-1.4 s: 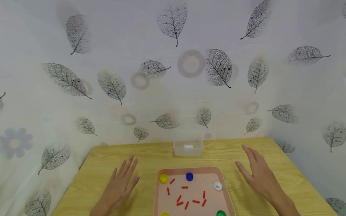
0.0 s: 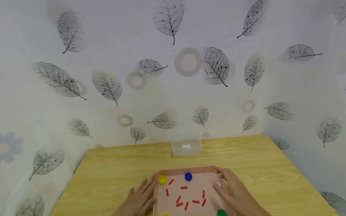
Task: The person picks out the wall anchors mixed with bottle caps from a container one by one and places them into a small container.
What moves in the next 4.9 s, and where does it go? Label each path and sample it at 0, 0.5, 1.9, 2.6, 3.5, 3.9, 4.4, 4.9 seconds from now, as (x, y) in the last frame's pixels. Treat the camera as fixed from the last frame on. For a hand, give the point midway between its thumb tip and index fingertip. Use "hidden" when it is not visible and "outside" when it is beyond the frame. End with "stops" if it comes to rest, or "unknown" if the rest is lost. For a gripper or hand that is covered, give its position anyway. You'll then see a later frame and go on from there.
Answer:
red plastic wall anchor: (204, 194) (204, 194) (203, 192) (204, 187) (206, 167) (204, 155) (198, 144) (194, 140)
right hand: (213, 177) (207, 189) (202, 196) (204, 190) (206, 170) (204, 159) (197, 146) (193, 142)

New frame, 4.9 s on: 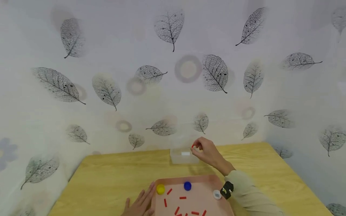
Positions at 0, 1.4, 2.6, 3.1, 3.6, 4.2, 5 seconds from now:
red plastic wall anchor: (194, 146) (187, 145) hidden hidden hidden hidden hidden
right hand: (192, 148) (185, 147) (188, 148) (192, 158) (198, 174) (203, 194) (206, 210)

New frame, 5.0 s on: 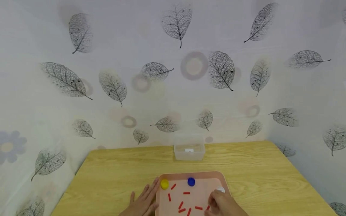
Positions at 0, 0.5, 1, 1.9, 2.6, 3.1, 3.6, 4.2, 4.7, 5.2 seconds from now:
red plastic wall anchor: (208, 208) (208, 208) (208, 206) (208, 192) (207, 173) (205, 161) (201, 152) (196, 145) (194, 143) (191, 142)
right hand: (209, 206) (208, 205) (206, 208) (208, 196) (209, 177) (205, 164) (200, 154) (196, 147) (194, 145) (191, 143)

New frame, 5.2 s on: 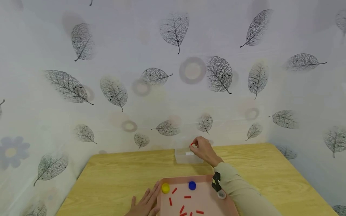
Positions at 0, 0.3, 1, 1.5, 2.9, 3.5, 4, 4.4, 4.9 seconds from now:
right hand: (191, 146) (191, 146) (192, 146) (193, 150) (202, 179) (206, 197) (204, 210) (203, 212) (202, 213)

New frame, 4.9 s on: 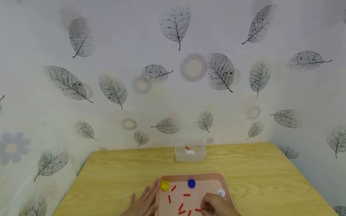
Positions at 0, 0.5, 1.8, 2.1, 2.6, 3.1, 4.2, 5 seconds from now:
red plastic wall anchor: (198, 210) hidden (199, 182) (199, 174) (196, 156) (193, 148) (188, 146) (185, 151)

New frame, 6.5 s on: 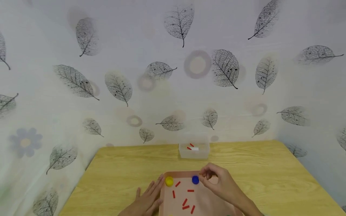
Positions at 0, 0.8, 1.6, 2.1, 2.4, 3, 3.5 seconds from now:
red plastic wall anchor: (193, 209) (193, 209) (192, 209) (192, 209) (192, 208) (193, 197) (193, 182)
right hand: (200, 177) (192, 199) unknown

